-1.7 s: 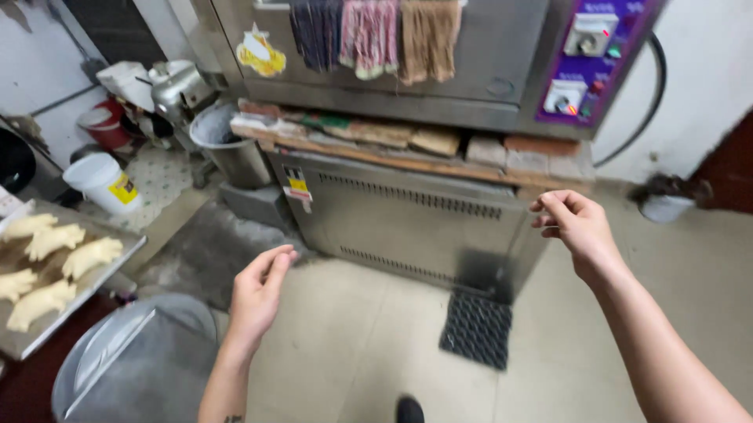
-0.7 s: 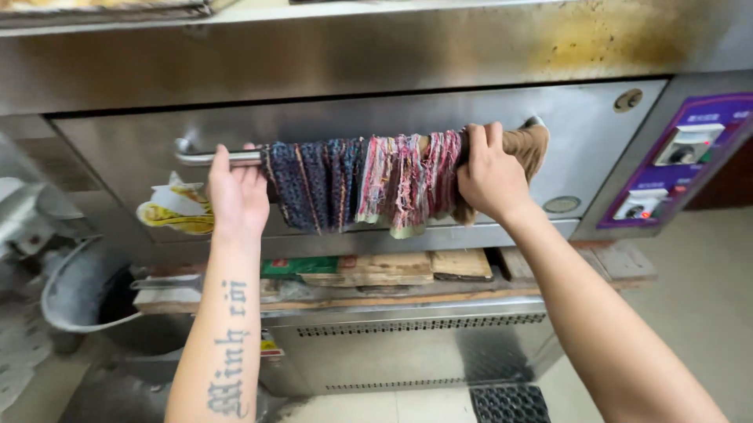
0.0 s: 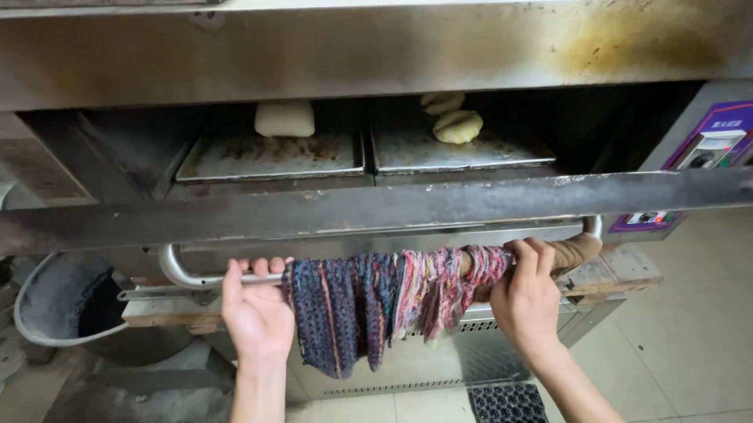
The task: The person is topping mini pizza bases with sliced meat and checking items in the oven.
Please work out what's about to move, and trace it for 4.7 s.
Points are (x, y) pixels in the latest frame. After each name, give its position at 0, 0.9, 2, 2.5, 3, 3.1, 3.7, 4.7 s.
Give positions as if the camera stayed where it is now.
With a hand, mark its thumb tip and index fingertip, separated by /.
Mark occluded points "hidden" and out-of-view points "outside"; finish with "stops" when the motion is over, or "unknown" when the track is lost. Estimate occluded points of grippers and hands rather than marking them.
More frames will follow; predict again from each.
steel oven door with cloth-wrapped handle: (376, 229) (390, 191) (639, 214) hidden hidden hidden hidden hidden
left hand: (231, 263)/(242, 269) (233, 149)/(246, 152) outside unknown
right hand: (505, 274)/(517, 239) (498, 174)/(495, 140) unknown

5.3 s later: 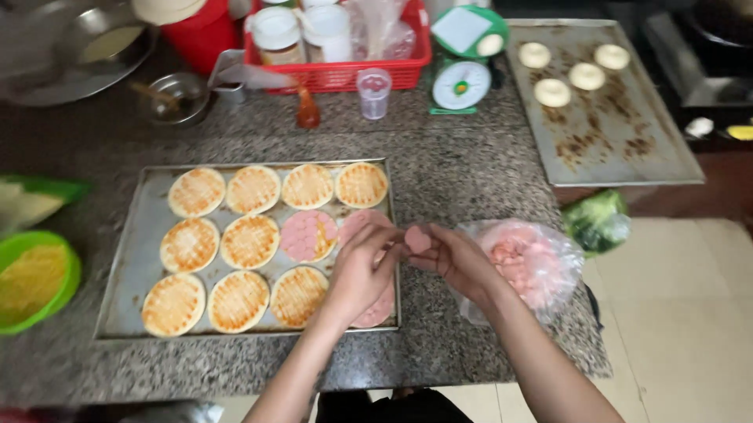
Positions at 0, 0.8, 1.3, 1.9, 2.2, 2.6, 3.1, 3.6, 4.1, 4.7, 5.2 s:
handful of pink meat slices: (418, 240) (334, 257) (366, 252) (361, 255) (357, 253) (345, 256) (353, 254) (349, 255) (341, 257) (335, 252) (346, 253)
left hand: (400, 249)/(406, 233) (302, 253)/(301, 252) (322, 246)/(321, 247) (332, 246)/(323, 247) (331, 244)/(323, 246) (330, 248)/(330, 243) (312, 251)/(313, 254) (320, 250)/(311, 258) (322, 250)/(312, 254) (300, 221)/(302, 219) (320, 224)/(317, 221)
right hand: (433, 226)/(412, 230) (338, 253)/(335, 250) (364, 250)/(366, 245) (358, 252)/(360, 250) (356, 247)/(358, 247) (346, 238)/(346, 244) (351, 242)/(352, 245) (345, 244)/(347, 246) (338, 243)/(339, 245) (334, 241)/(332, 237) (345, 247)/(344, 242)

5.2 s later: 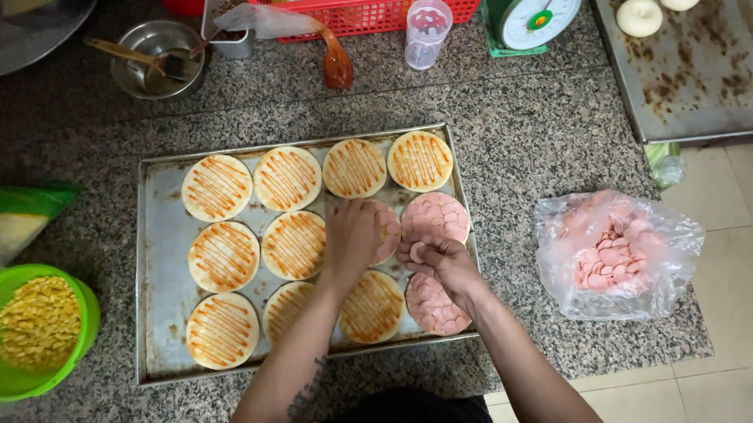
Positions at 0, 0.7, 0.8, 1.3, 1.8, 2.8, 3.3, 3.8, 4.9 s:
handful of pink meat slices: (416, 250) (411, 246) (410, 245) (419, 243) (422, 243) (419, 248) (412, 249) (396, 266) (418, 284)
left hand: (379, 216)/(373, 212) (404, 240)/(404, 232) (403, 241)/(398, 235) (361, 228)/(358, 230) (383, 228)/(375, 230) (370, 240)/(368, 240) (376, 238)/(370, 242) (387, 265)/(387, 255) (370, 278)/(365, 278)
right hand: (417, 244)/(410, 236) (414, 229)/(407, 236) (410, 234)/(404, 235) (424, 235)/(422, 229) (427, 233)/(423, 228) (420, 236)/(414, 235) (412, 252)/(412, 238) (398, 253)/(391, 251) (415, 280)/(413, 270)

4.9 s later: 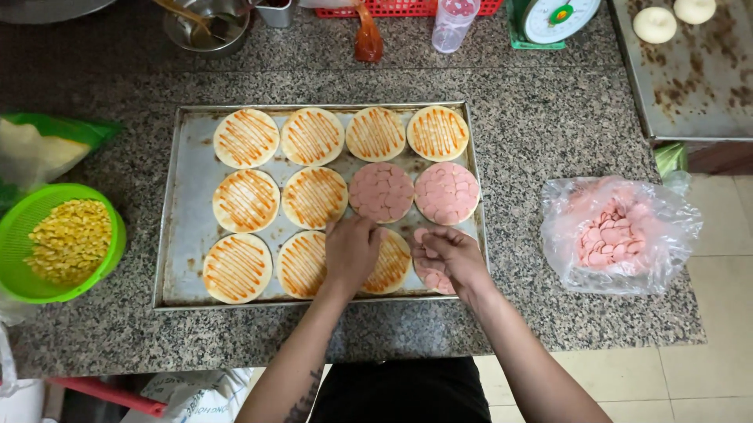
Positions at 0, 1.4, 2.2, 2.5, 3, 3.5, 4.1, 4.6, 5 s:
handful of pink meat slices: (426, 243) (400, 244) (415, 244) (406, 243) (403, 242) (399, 241) (412, 243) (415, 243) (407, 242)
left hand: (382, 232)/(376, 234) (378, 244)/(376, 240) (378, 249)/(375, 249) (381, 246)/(374, 251) (380, 245)/(370, 254) (389, 242)/(385, 243) (379, 258)/(376, 259) (379, 254)/(373, 257) (380, 252)/(369, 257)
right hand: (424, 238)/(423, 231) (407, 241)/(400, 235) (409, 247)/(412, 240) (403, 250)/(405, 239) (401, 251)/(404, 243) (401, 250)/(403, 245) (405, 245)/(407, 243) (409, 245)/(411, 245) (405, 234)/(403, 226)

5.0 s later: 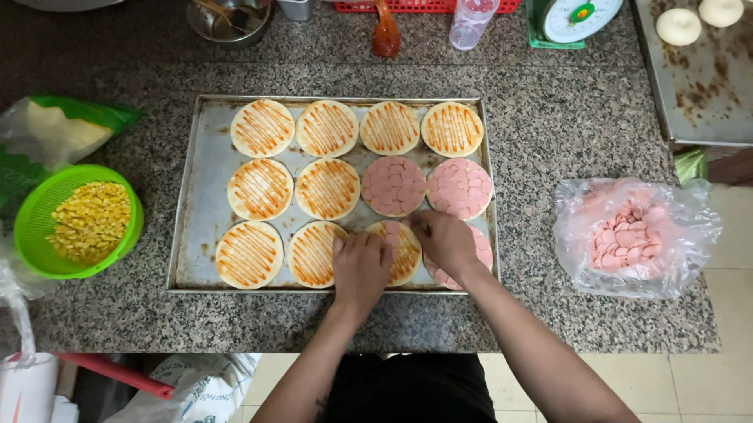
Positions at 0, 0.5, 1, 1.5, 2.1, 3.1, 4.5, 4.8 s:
handful of pink meat slices: (417, 239) (407, 237) (396, 234) (394, 240) hidden hidden hidden hidden
left hand: (389, 248)/(378, 252) (383, 248)/(372, 254) (390, 234)/(387, 233) (390, 247)/(387, 245) (393, 266)/(386, 267) (423, 237)/(415, 244) (530, 266)/(521, 268) (525, 265)/(516, 267)
right hand: (415, 231)/(412, 223) (411, 225)/(412, 219) (396, 228)/(395, 232) (392, 242)/(393, 237) (417, 231)/(415, 232) (591, 225)/(585, 221) (632, 248)/(636, 239) (629, 239)/(631, 236)

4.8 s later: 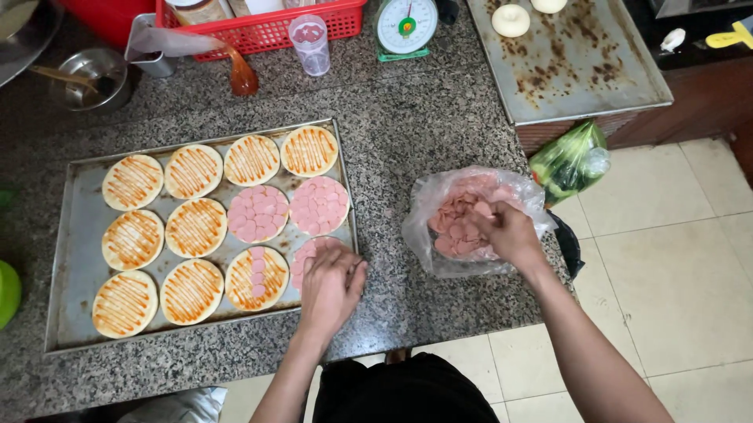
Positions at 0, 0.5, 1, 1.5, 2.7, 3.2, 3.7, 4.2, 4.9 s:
handful of pink meat slices: (482, 213) (484, 222) (482, 222) (483, 231) (358, 249) (292, 268) (269, 282) (296, 280) (290, 284)
left hand: (364, 267)/(360, 271) (370, 264)/(366, 265) (402, 253)/(404, 248) (406, 264)/(409, 259) (339, 248)/(339, 234) (266, 260)/(268, 257) (231, 293)/(232, 291) (257, 303)/(258, 305) (256, 299)/(250, 310)
right hand: (471, 223)/(479, 220) (484, 219)/(488, 207) (488, 215)/(480, 201) (485, 221)/(482, 214) (358, 215)/(351, 241) (292, 237)/(283, 264) (276, 273)/(277, 269) (295, 275)/(294, 269) (286, 273)/(290, 277)

